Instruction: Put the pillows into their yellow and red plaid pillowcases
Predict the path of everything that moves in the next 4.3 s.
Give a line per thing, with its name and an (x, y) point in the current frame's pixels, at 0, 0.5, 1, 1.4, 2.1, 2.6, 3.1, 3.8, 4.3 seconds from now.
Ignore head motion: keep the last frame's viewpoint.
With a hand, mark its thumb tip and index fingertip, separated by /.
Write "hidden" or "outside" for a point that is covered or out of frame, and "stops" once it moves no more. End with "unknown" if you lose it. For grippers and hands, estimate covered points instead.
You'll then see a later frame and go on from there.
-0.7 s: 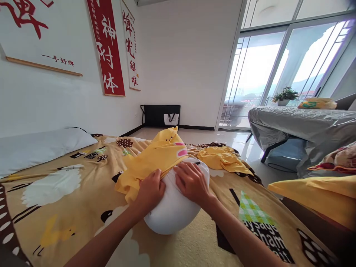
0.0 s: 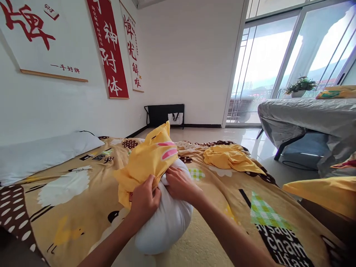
white pillow: (167, 211) (171, 213) (190, 201) (189, 200) (192, 195) (207, 187) (199, 192) (204, 181) (196, 159)
yellow rabbit-print pillowcase: (149, 159) (150, 164) (171, 160) (172, 159) (174, 160) (176, 157) (182, 154) (175, 153) (189, 83)
left hand: (156, 189)/(157, 185) (162, 185)/(164, 184) (172, 190)/(176, 186) (178, 183)/(180, 181) (177, 186)/(180, 187) (185, 186)/(188, 185) (184, 169)/(184, 173) (177, 175)/(180, 178) (218, 101)/(212, 110)
right hand: (165, 182)/(162, 180) (178, 192)/(180, 172) (188, 210)/(199, 186) (191, 216)/(197, 194) (181, 210)/(181, 198) (183, 190)/(180, 186) (179, 185)/(178, 174) (173, 186)/(176, 174) (193, 116)/(188, 117)

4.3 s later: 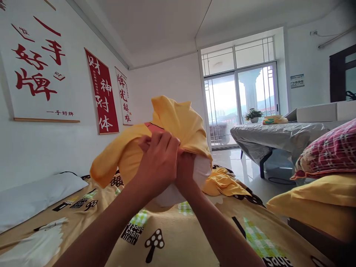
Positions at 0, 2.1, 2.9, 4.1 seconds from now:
white pillow: (172, 189) (155, 235) (175, 246) hidden
yellow rabbit-print pillowcase: (161, 133) (140, 208) (172, 201) (187, 241)
right hand: (170, 153)/(167, 153) (199, 188)/(198, 188) (234, 219)/(230, 217) (270, 181)/(277, 184)

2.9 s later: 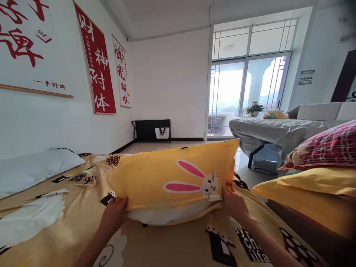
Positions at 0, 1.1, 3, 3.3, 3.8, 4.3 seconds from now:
white pillow: (170, 214) hidden hidden (159, 236) (152, 251) (148, 261)
yellow rabbit-print pillowcase: (170, 179) (184, 211) hidden (172, 166) (150, 179) (153, 185)
left hand: (124, 209)/(129, 207) (98, 193)/(99, 202) unknown
right hand: (224, 197)/(220, 195) (266, 168)/(272, 171) unknown

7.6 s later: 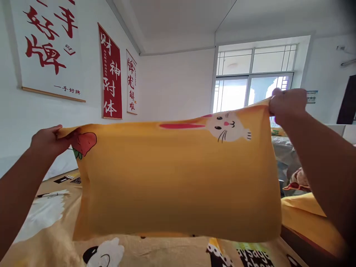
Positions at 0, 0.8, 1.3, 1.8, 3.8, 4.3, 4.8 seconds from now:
yellow rabbit-print pillowcase: (164, 182) (153, 198) (169, 174) (183, 120) (166, 188) (164, 225) (167, 157)

